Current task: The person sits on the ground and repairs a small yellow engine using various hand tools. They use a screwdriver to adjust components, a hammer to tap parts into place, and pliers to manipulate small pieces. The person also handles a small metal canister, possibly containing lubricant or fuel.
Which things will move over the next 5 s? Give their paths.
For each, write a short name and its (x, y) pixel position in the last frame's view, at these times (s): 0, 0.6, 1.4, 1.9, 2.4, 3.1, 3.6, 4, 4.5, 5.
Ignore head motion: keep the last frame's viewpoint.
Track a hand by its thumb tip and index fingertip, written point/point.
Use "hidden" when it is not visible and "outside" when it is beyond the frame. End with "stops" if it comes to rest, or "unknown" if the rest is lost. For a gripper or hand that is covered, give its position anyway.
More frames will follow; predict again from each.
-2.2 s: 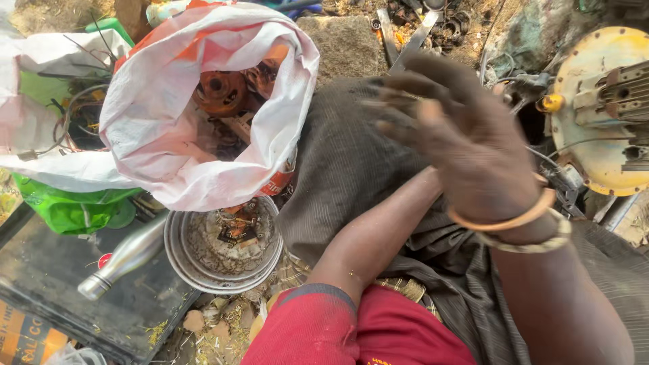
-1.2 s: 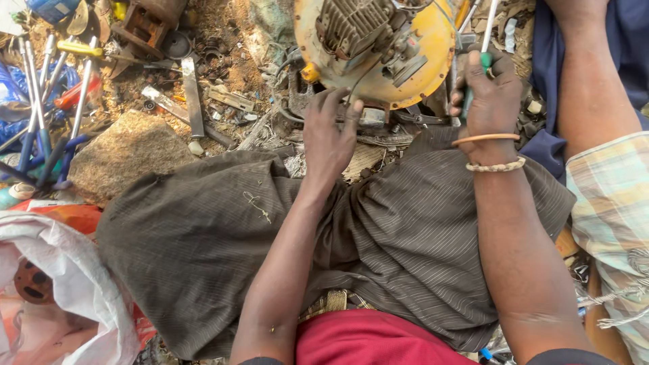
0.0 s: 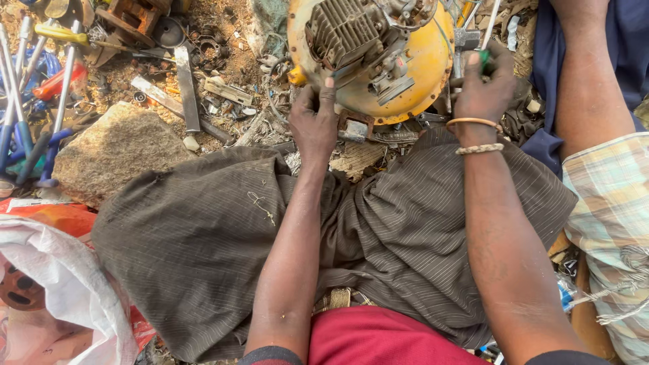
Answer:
yellow engine: (369, 51) (370, 52) (374, 50) (345, 67) (276, 45) stops
green-handled screwdriver: (487, 43) (472, 32) (492, 15) outside (417, 38) (363, 104) (356, 104) (357, 102) (364, 97) (363, 96)
left hand: (329, 85)/(331, 104) (282, 65)/(290, 69) (293, 95)/(296, 93) (275, 148)/(282, 142) (341, 112)/(294, 102) (331, 77)/outside (333, 59)/outside (336, 57)/outside (342, 60)/(318, 8) (339, 62)/(318, 3)
right hand: (467, 56)/(480, 45) (455, 35)/(458, 38) (461, 24)/(470, 19) outside unknown

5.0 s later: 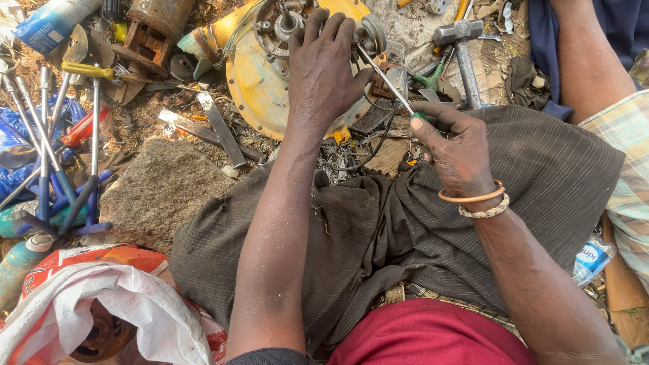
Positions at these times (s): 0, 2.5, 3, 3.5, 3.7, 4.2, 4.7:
green-handled screwdriver: (402, 99) hidden hidden (479, 111) (409, 112) (396, 97) (400, 94)
right hand: (413, 123)/(412, 108) outside unknown

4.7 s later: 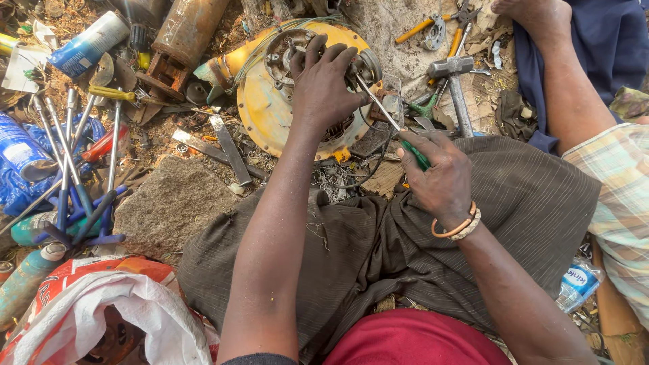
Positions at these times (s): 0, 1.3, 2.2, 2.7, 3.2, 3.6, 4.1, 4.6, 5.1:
green-handled screwdriver: (393, 126) (389, 130) (385, 125) (384, 115) (380, 127) (393, 127) stops
left hand: (371, 104)/(352, 50) (346, 98)/(349, 45) (340, 84)/(340, 41) (383, 113)/(380, 122) (373, 107)/(379, 111) (373, 96)/(380, 100) (370, 96)/(378, 95) (370, 96)/(380, 97) (376, 97)/(389, 98)
right hand: (400, 151)/(404, 130) (407, 134)/(400, 144) (394, 128)/(389, 124) (392, 141)/(403, 127) (403, 152)/(409, 137) (404, 155)/(412, 148) (400, 154)/(414, 141) (404, 151)/(398, 139) (406, 157)/(413, 137)

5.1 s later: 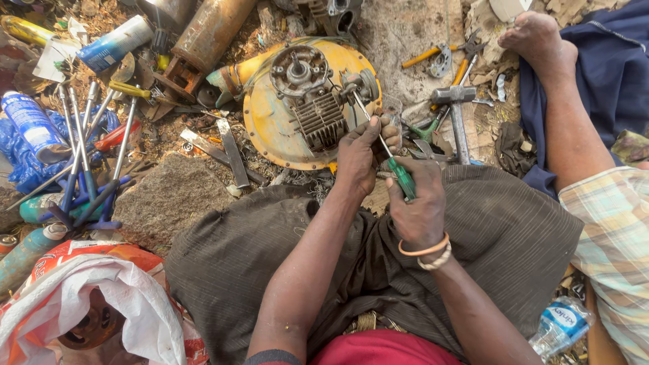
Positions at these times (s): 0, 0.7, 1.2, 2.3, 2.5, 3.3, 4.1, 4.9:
green-handled screwdriver: (385, 148) (386, 149) (389, 144) (384, 154) (388, 149) (412, 151) (412, 149) (435, 150)
left hand: (374, 119)/(388, 122) (369, 116)/(387, 116) (375, 119)/(390, 120) (380, 127)/(384, 118) (379, 124)/(384, 115) (358, 102)/(352, 98) (344, 94)/(328, 94) (406, 186)/(396, 178)
right hand: (397, 179)/(405, 161) (393, 183)/(401, 164) (403, 177)/(408, 157) (399, 182)/(403, 167) (400, 179)/(397, 170) (424, 173)/(419, 165) (429, 174)/(419, 164) (418, 174)/(421, 166)

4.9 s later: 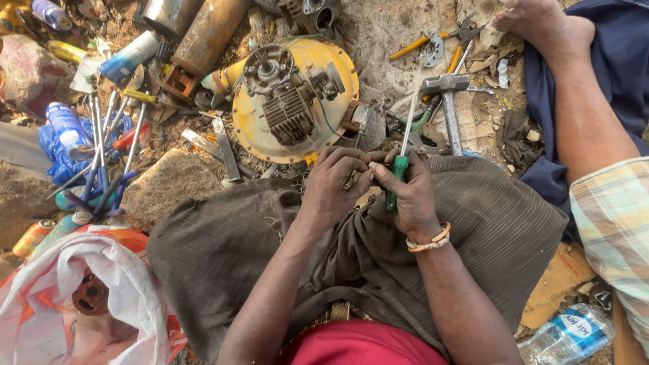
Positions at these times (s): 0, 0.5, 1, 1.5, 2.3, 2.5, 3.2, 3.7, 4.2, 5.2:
green-handled screwdriver: (405, 142) (419, 150) (416, 153) (345, 180) (339, 139) (371, 128) (383, 121) (406, 105) (292, 41) (298, 44)
small metal screw: (371, 168) (361, 175) (136, 271) hidden hidden hidden hidden hidden hidden hidden
left hand: (371, 178)/(361, 170) (362, 179)/(356, 174) (154, 239)/(146, 238) (73, 326)/(41, 338) (84, 279)/(63, 279) (138, 226)/(118, 220) (319, 110)/(307, 64) (322, 87)/(315, 65) (328, 85)/(327, 72) (335, 75)/(334, 67)
right hand: (386, 167)/(391, 158) (378, 174)/(391, 169) (393, 165)/(393, 164) (348, 207)/(351, 198) (336, 170)/(337, 156) (379, 159)/(380, 132) (385, 141)/(390, 127) (405, 120)/(429, 108) (306, 33)/(302, 11) unknown

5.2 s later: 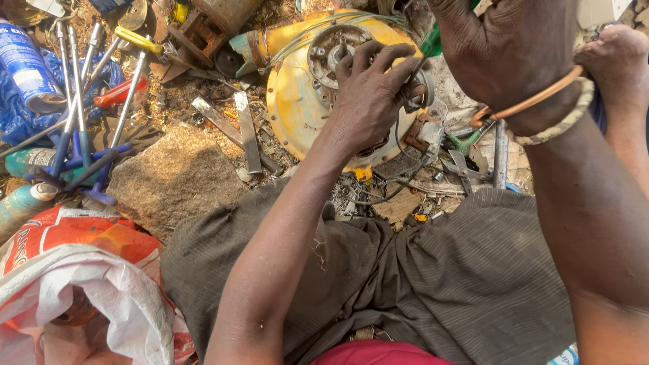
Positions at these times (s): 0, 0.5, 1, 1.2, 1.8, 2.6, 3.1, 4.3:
green-handled screwdriver: (425, 55) (413, 47) (415, 43) (406, 36) (505, 105) (448, 162) (453, 178) (453, 178)
T-handle socket wrench with teal grip: (80, 114) (80, 114) (80, 114) (80, 114) (80, 114) (80, 114) (72, 103) (589, 36)
left hand: (423, 88)/(418, 75) (423, 86)/(423, 84) (427, 80)/(422, 79) (420, 91)/(418, 89) (400, 108)/(404, 60) (376, 93)/(397, 58) (96, 128)/(84, 114) (447, 78)/(463, 54)

